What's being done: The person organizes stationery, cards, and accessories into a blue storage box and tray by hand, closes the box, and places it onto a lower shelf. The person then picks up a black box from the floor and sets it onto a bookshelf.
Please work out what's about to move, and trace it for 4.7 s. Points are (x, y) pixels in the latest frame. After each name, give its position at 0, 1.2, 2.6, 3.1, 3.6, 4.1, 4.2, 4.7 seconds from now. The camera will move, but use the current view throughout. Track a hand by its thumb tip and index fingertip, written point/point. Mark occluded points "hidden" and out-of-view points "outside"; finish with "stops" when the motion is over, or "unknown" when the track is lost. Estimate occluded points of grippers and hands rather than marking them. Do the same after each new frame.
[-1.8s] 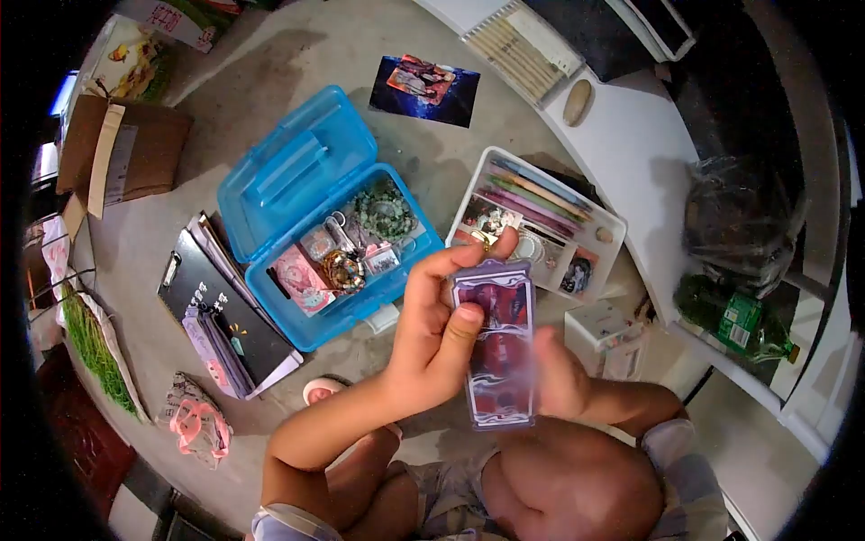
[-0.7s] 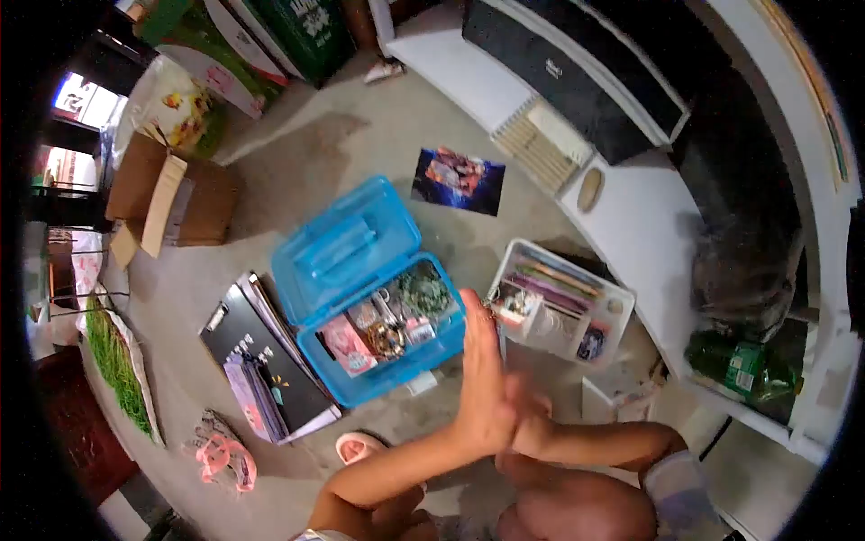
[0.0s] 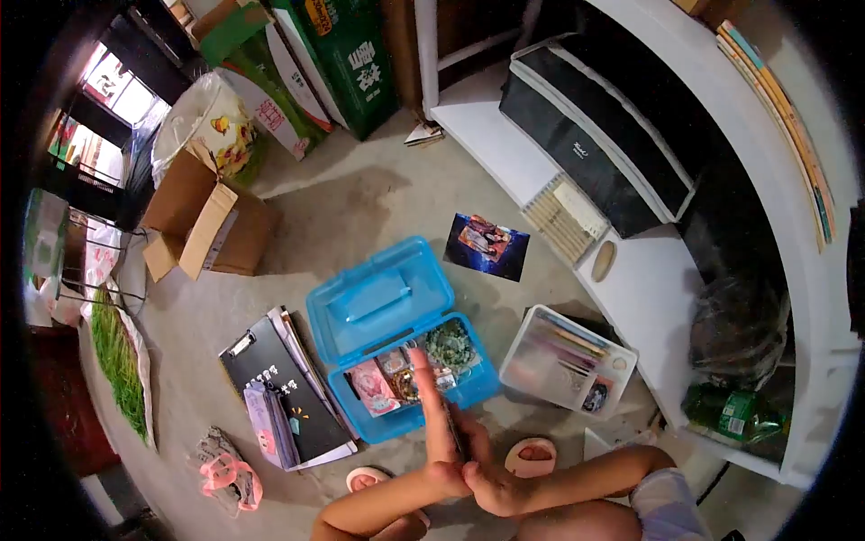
clear purple compartment case: (451, 422) (429, 475) (440, 379) stops
small colorful trading cards: (484, 238) (484, 238) (484, 238) (474, 235) (480, 240) (472, 288) (445, 335) (378, 373)
left hand: (467, 453)/(418, 371) (406, 464)/(407, 450) (388, 394)/(401, 382) (408, 485)/(404, 478) (400, 493)/(395, 489) (392, 465)/(390, 465) (390, 441)/(387, 428) (397, 391)/(401, 376)
right hand: (472, 465)/(455, 402) (414, 480)/(410, 463) (467, 429)/(458, 424) (471, 265)/(474, 224) (486, 261)/(496, 225) (477, 290)/(466, 284) (455, 346)/(444, 338) (484, 288)/(485, 270)

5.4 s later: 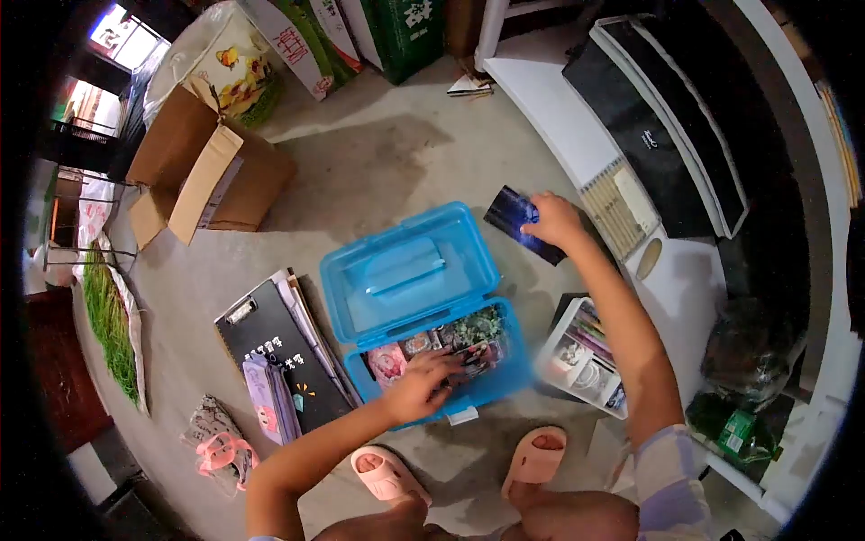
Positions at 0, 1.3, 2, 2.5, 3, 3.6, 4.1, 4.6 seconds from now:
small colorful trading cards: (462, 362) hidden (440, 402) (440, 402) (440, 402) (440, 402) hidden hidden
dark blue picture postcard: (527, 225) (489, 449) (473, 481) (470, 482) (473, 470) (444, 468) (447, 430) (437, 446)
left hand: (446, 385)/(459, 367) (426, 440)/(428, 422) (406, 505)/(457, 448) (392, 507)/(455, 449) unknown
right hand: (525, 232)/(538, 209) (494, 479)/(499, 470) (502, 516)/(494, 516) (499, 520)/(493, 525) (492, 511)/(494, 515) (489, 496)/(476, 495) (492, 472)/(482, 473) (508, 458)/(512, 429)

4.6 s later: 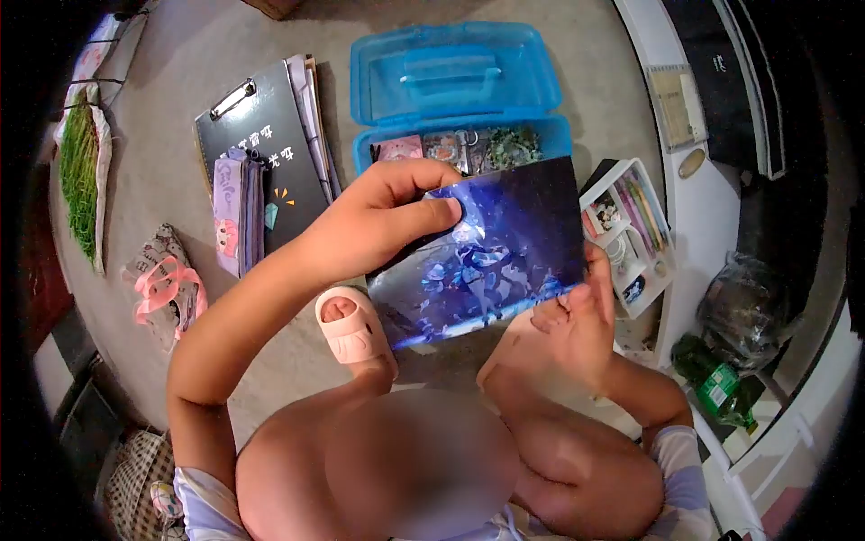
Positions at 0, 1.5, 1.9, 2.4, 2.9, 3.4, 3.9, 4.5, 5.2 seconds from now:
dark blue picture postcard: (476, 253) (471, 188) (478, 189) (488, 181) (486, 184) (486, 184) (486, 184) (486, 184) hidden
white organizer tray with stationery: (629, 237) (629, 237) (629, 237) (629, 237) (629, 237) (629, 237) (628, 234) (612, 221) (465, 177)
left hand: (460, 212)/(468, 215) (433, 184)/(422, 181) (444, 185)/(438, 183) (474, 244)/(483, 205) (449, 265)/(443, 253) (514, 402)/(512, 394) (492, 420)/(508, 421) (423, 438)/(445, 448) (369, 314)/(393, 297)
right hand: (577, 282)/(574, 253) (530, 283)/(528, 273) (524, 296)/(523, 286) (527, 301)/(535, 312) (614, 409)/(607, 404) (634, 470)/(630, 465) (660, 260)/(665, 252) (656, 248)/(659, 230) (503, 188)/(495, 178)

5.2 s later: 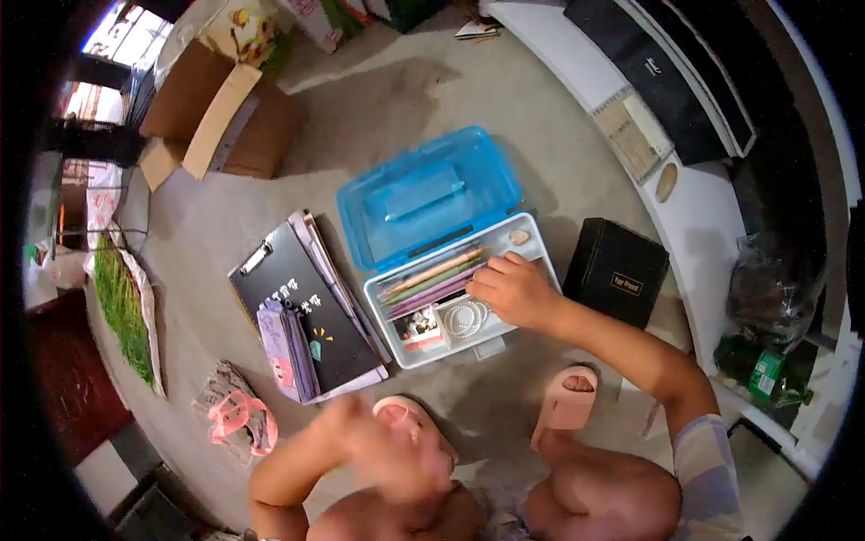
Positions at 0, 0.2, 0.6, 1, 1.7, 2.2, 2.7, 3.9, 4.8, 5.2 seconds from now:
blue plastic storage box: (442, 241) (442, 241) (442, 241) (442, 241) (442, 241) (442, 241) (445, 240) (464, 293) (462, 287) (469, 277)
small beige shell-like trinket: (519, 237) (519, 237) (519, 237) (522, 230) (586, 321) (534, 251) (497, 243) stops
left hand: (401, 424)/(408, 413) (411, 342)/(413, 296) (411, 334)/(403, 284) (406, 332)/(405, 284) (406, 332)/(386, 285) (366, 313)/(344, 285) (364, 239)/(371, 241) (377, 353)/(393, 326) (437, 372)/(455, 345) (343, 286)/(352, 259)
right hand: (486, 298)/(477, 292) (487, 298)/(478, 290) (486, 298)/(476, 288) (529, 242)/(531, 238) (582, 325)/(579, 312) (539, 270)/(544, 244) (510, 353)/(522, 327) (484, 349)/(477, 348) (493, 349)/(486, 337) (503, 373)/(510, 371)

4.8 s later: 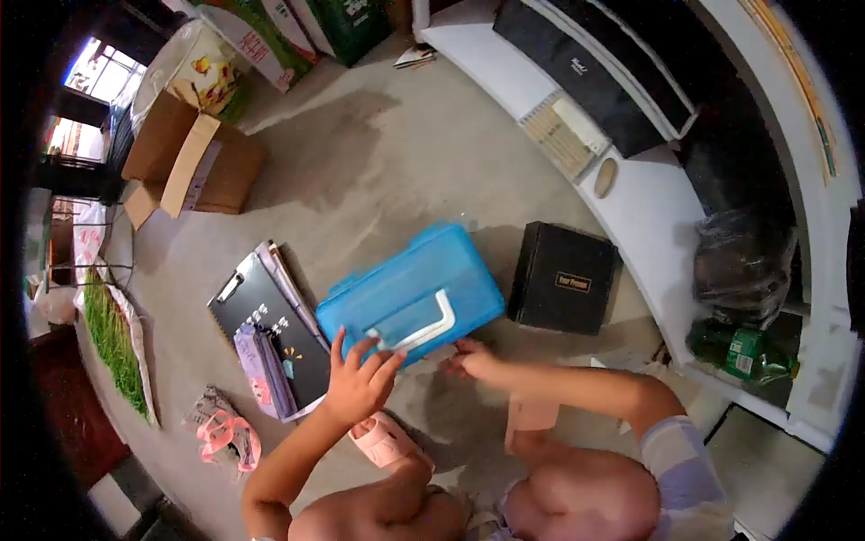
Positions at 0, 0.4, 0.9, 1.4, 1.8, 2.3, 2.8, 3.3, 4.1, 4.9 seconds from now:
white organizer tray with stationery: (406, 308) (406, 308) (402, 307) (535, 287) (583, 265) (558, 277) (558, 277) (558, 277) (431, 315) (400, 311)
blue plastic storage box: (411, 300) (388, 286) (385, 259) (388, 263) stops
clear pack of beige pens: (564, 135) (564, 135) (564, 135) (564, 135) (564, 135) (547, 120) (393, 319) (397, 308) (379, 284) hidden
left hand: (387, 377)/(396, 351) (288, 301)/(294, 278) (311, 258)/(303, 238) (292, 266)/(295, 262) (298, 293)/(296, 300) (300, 316)/(300, 329) (380, 325)/(374, 306) (381, 320)/(364, 298) (316, 342)/(313, 329) (334, 318)/(317, 297)
right hand: (449, 357)/(442, 346) (455, 378)/(462, 375) (416, 318)/(410, 310) (564, 300)/(552, 289) (607, 256)/(617, 232) (563, 153)/(555, 126) (440, 356)/(415, 342) (557, 307)/(555, 289) (448, 330)/(436, 320) (404, 328)/(391, 320)

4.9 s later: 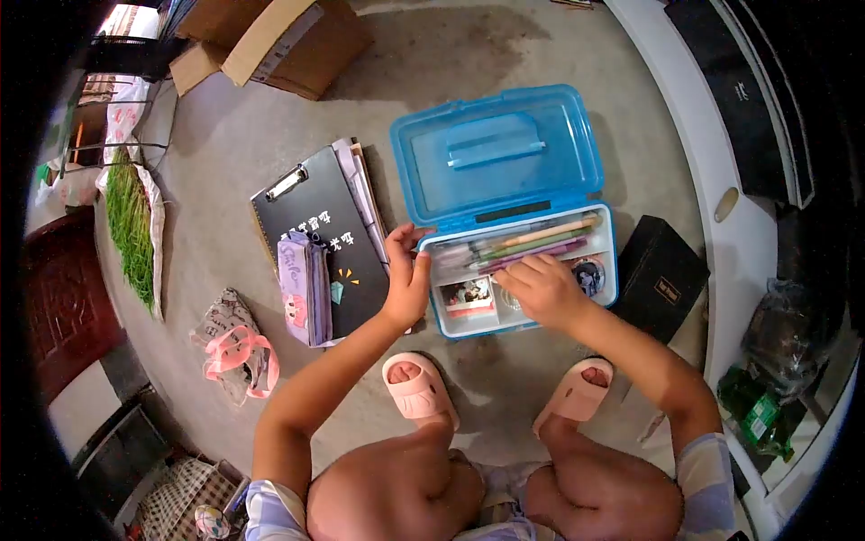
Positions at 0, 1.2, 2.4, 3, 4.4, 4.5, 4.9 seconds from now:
blue plastic storage box: (504, 214) (523, 270) (522, 268) (527, 269) (519, 275) stops
black fabric bin with gray trim: (750, 97) (750, 97) (750, 97) (750, 97) (728, 94) (732, 94) hidden
left hand: (425, 253)/(410, 223) (427, 324)/(457, 308) (409, 310)/(401, 301) (468, 347)/(494, 341) (479, 327)/(475, 256) (476, 328)/(470, 256) (471, 331)/(465, 270)
right hand: (513, 290)/(501, 277) (533, 340)/(531, 337) (550, 343)/(538, 347) (723, 263)/(732, 255) (768, 196)/(764, 181) (772, 196)/(766, 177) unknown

